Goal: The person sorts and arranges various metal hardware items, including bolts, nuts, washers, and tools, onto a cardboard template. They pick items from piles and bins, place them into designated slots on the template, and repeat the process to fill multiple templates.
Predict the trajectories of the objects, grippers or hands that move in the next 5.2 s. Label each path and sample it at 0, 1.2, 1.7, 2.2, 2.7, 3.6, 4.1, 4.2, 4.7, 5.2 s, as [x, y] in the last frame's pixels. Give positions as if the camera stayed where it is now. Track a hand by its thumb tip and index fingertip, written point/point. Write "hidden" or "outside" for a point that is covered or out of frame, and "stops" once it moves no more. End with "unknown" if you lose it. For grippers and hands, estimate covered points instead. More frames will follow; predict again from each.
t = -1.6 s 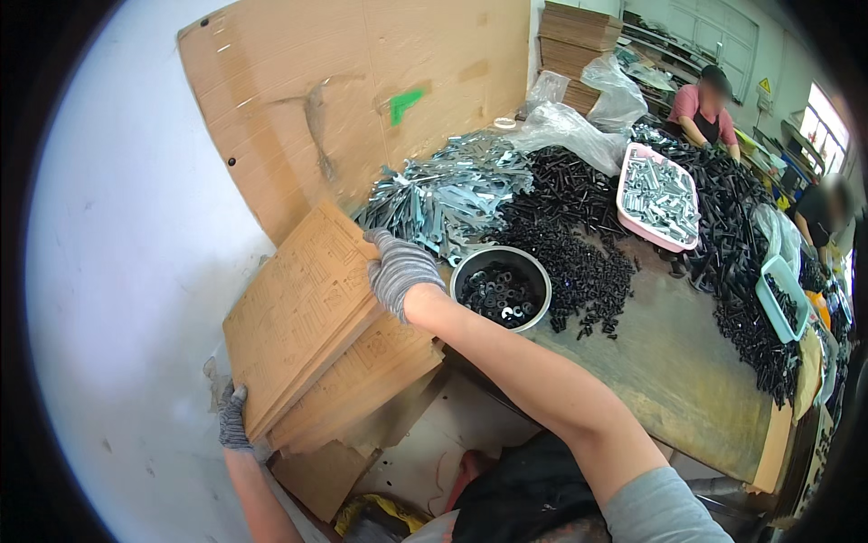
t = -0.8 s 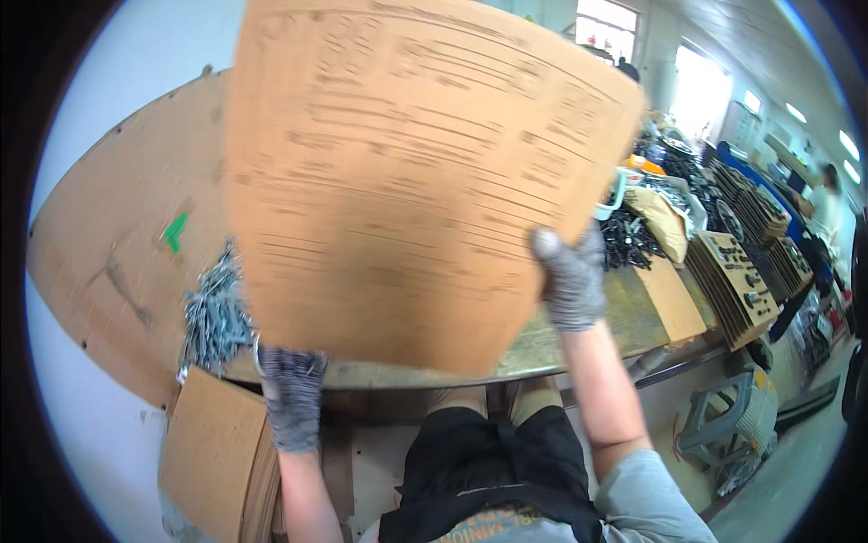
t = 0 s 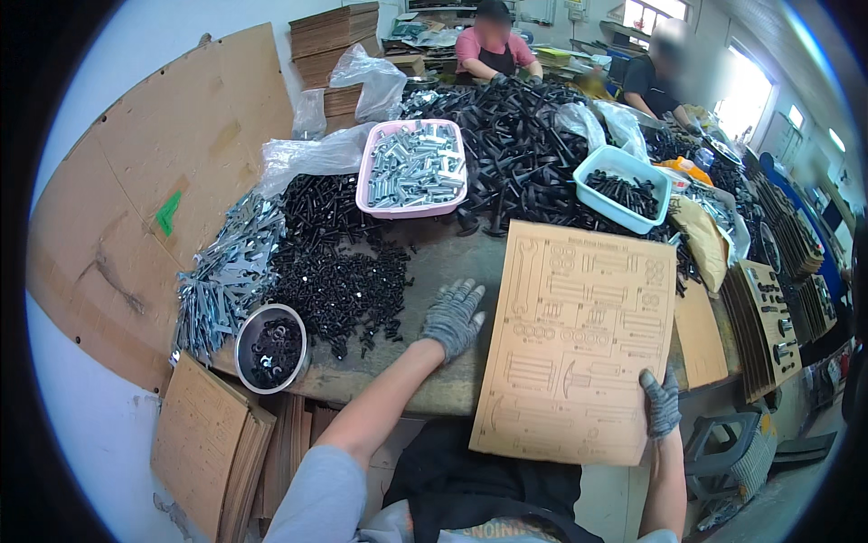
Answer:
printed cardboard template sheets: [576, 342] [492, 377] stops
pair of black bolts: hidden hidden [550, 295] [467, 314] [458, 314] [464, 313] [464, 313] [464, 313] [467, 316] [471, 318]
pair of black bolts: hidden hidden [618, 288] [618, 288] [618, 288] [595, 301] [504, 340] [498, 341] [512, 315] [493, 316]
left hand: [479, 311]/[477, 287] [517, 348]/[519, 319] [490, 305]/[493, 292] [457, 318]/[463, 307] [456, 329]/[456, 315] [504, 343]/[508, 334] [489, 356]/[483, 338] [480, 359]/[475, 344] [464, 325]/[461, 303] [467, 325]/[465, 313]
right hand: [645, 375]/[651, 354] [628, 287]/[642, 283] [550, 310]/[555, 301] [474, 322]/[474, 316] [465, 329]/[471, 314] [596, 298]/[589, 297] [531, 339]/[526, 332] [530, 341]/[524, 335] [518, 320]/[516, 310] [500, 325]/[500, 312]

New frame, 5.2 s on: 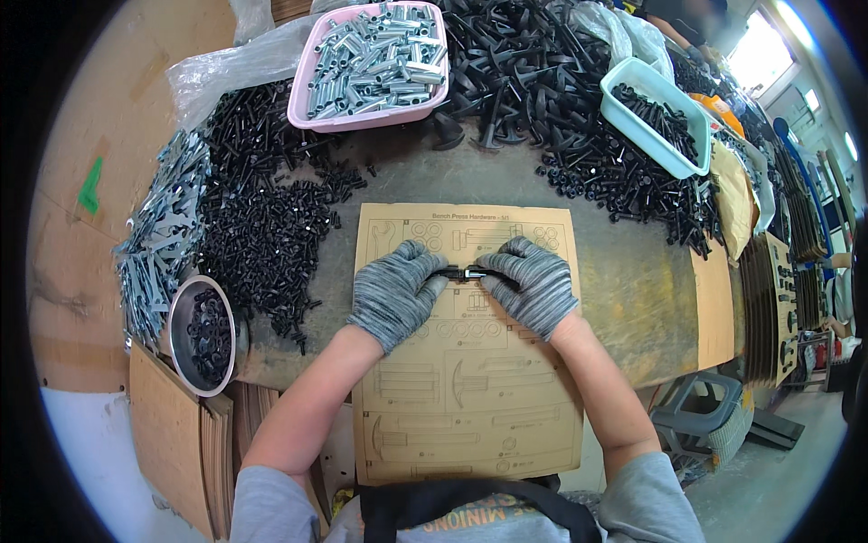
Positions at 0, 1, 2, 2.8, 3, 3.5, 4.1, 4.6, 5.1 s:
bunch of short black screws: hidden hidden [458, 349] [479, 298] [482, 304] [481, 298] [473, 304] [479, 297] [478, 299]
left hand: [441, 282]/[438, 264] [311, 261]/[300, 231] [465, 350]/[462, 337] [470, 313]/[469, 302] [473, 316]/[478, 302] [457, 320]/[452, 313] [470, 319]/[459, 298] [478, 312]/[472, 287] [477, 312]/[476, 285]
right hand: [486, 282]/[487, 264] outside [505, 353]/[501, 331] [500, 295]/[503, 288] [497, 304]/[502, 293] [478, 379]/[483, 369] [482, 293]/[483, 288] [497, 298]/[495, 288] [497, 301]/[494, 285]

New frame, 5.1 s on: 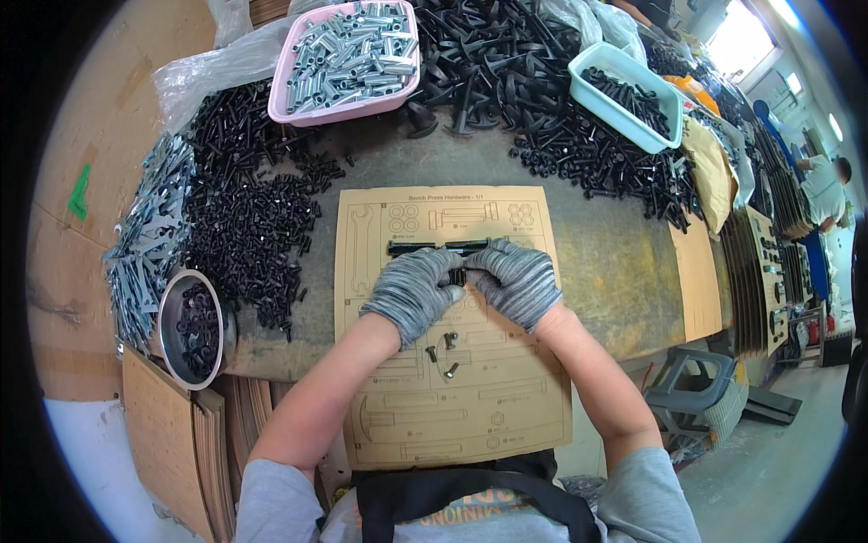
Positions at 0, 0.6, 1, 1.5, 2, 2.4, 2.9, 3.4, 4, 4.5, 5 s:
bunch of short black screws: [445, 354] [441, 347] [409, 285] [408, 281] [401, 285] [404, 285] [406, 278] [400, 281] stops
left hand: [457, 290]/[454, 265] [418, 341]/[409, 329] [415, 299]/[397, 286] [454, 377]/[446, 365] [389, 296]/[376, 286] [405, 300]/[391, 272] [405, 291]/[399, 266] [393, 299]/[391, 265] [449, 291]/[434, 285] [166, 257]/[162, 248] [178, 238]/[175, 230]
right hand: [476, 278]/[471, 263] [462, 340]/[465, 333] [418, 271]/[421, 267] [458, 344]/[464, 334] [422, 276]/[421, 265] [428, 277]/[423, 268] [426, 279]/[424, 270] [446, 280]/[445, 275] [467, 287]/[477, 279] [573, 268]/[575, 274] [584, 272]/[586, 277]

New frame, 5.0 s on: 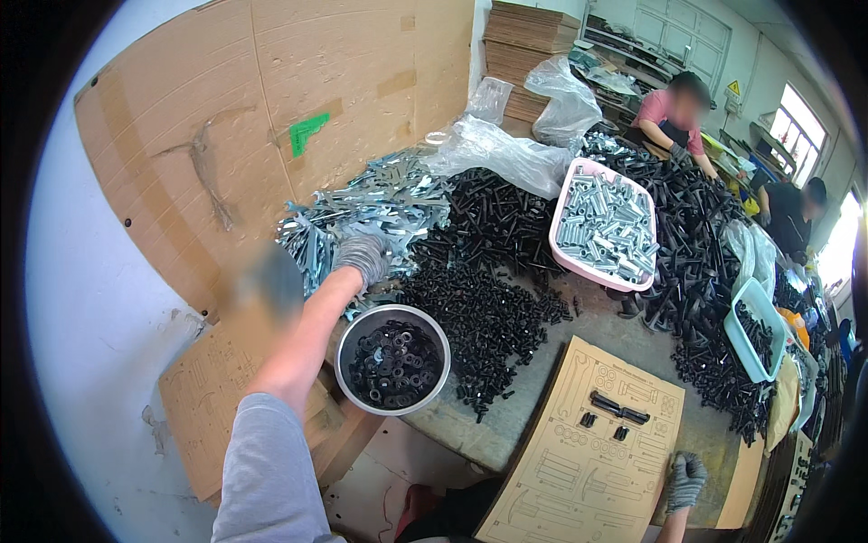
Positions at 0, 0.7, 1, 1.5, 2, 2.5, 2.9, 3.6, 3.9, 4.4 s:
flat silver wrench: hidden [598, 382] [603, 405] [519, 405] [579, 432] [578, 385] stops
flat silver wrench: hidden [586, 355] [621, 379] [520, 266] hidden hidden hidden hidden hidden hidden
left hand: [388, 260]/[386, 250] [581, 381]/[582, 356] [597, 409]/[596, 373] [525, 402]/[521, 395] [575, 445]/[574, 435] [561, 421]/[548, 397] [559, 412]/[543, 407] [531, 331]/[518, 321] [525, 275]/[533, 260] [524, 268]/[528, 262]
right hand: [679, 456]/[677, 460] [590, 401]/[587, 396] [614, 412]/[603, 415] [563, 328]/[555, 308] [581, 411]/[579, 399] [589, 356]/[587, 350] [576, 359]/[579, 352] [593, 336]/[596, 331] [570, 326]/[568, 319] [601, 349]/[600, 343]

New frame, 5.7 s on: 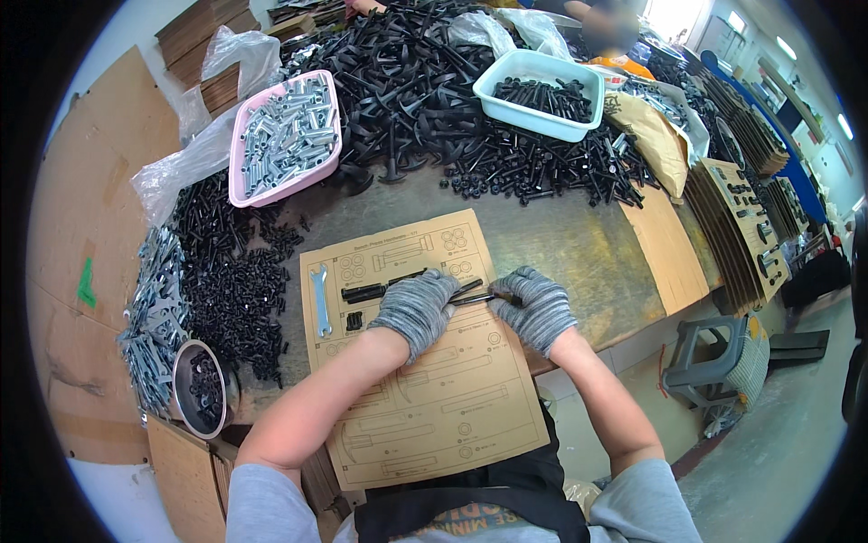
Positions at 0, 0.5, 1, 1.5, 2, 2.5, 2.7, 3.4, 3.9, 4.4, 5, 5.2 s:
long black bolt: hidden hidden hidden hidden [455, 321] [440, 321] [440, 323] [397, 472] [401, 467] stops
left hand: [453, 309]/[450, 290] [454, 307]/[447, 297] [244, 240]/[234, 246] [246, 245]/[232, 243] [456, 335]/[437, 327] [448, 334]/[435, 322] [449, 335]/[433, 322] [394, 484]/[380, 459] [398, 476]/[388, 454] [320, 431]/[330, 403] [306, 342]/[312, 338] [314, 346]/[317, 343]
right hand: [492, 304]/[496, 292] [495, 301]/[502, 286] [523, 282]/[526, 280] [525, 286]/[527, 285] [506, 310]/[509, 295] [491, 324]/[491, 304] [492, 323]/[493, 302] [431, 472]/[421, 451] [434, 464]/[429, 452] [526, 399]/[541, 356] [360, 152]/[359, 132] [348, 139]/[351, 125]

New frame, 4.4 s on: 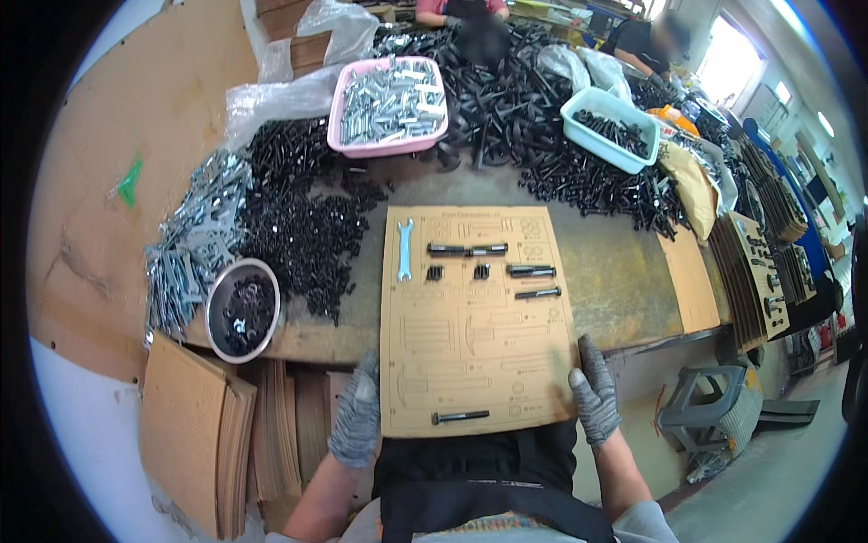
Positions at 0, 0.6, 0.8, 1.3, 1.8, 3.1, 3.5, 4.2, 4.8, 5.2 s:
black T-handle pin: hidden hidden hidden hidden hidden [566, 146] [534, 348] [517, 348] stops
black T-handle pin: hidden hidden hidden hidden hidden [572, 152] [541, 352] [486, 361] [440, 386] [437, 382]
left hand: [369, 376]/[381, 353] [372, 289]/[376, 288] [381, 293]/[381, 294] [371, 287]/[371, 286] [368, 295]/[366, 293] [368, 296]/[367, 297] [377, 286]/[376, 282] [485, 349]/[484, 322] [379, 393]/[377, 373] [413, 397]/[407, 370]
right hand: [571, 373]/[584, 341] [475, 133]/[475, 118] [448, 124]/[452, 113] [523, 313]/[520, 306] [536, 253]/[535, 247] [585, 135]/[586, 134] [552, 349]/[556, 342] [434, 318]/[440, 290] [481, 393]/[484, 382] [535, 363]/[539, 343]

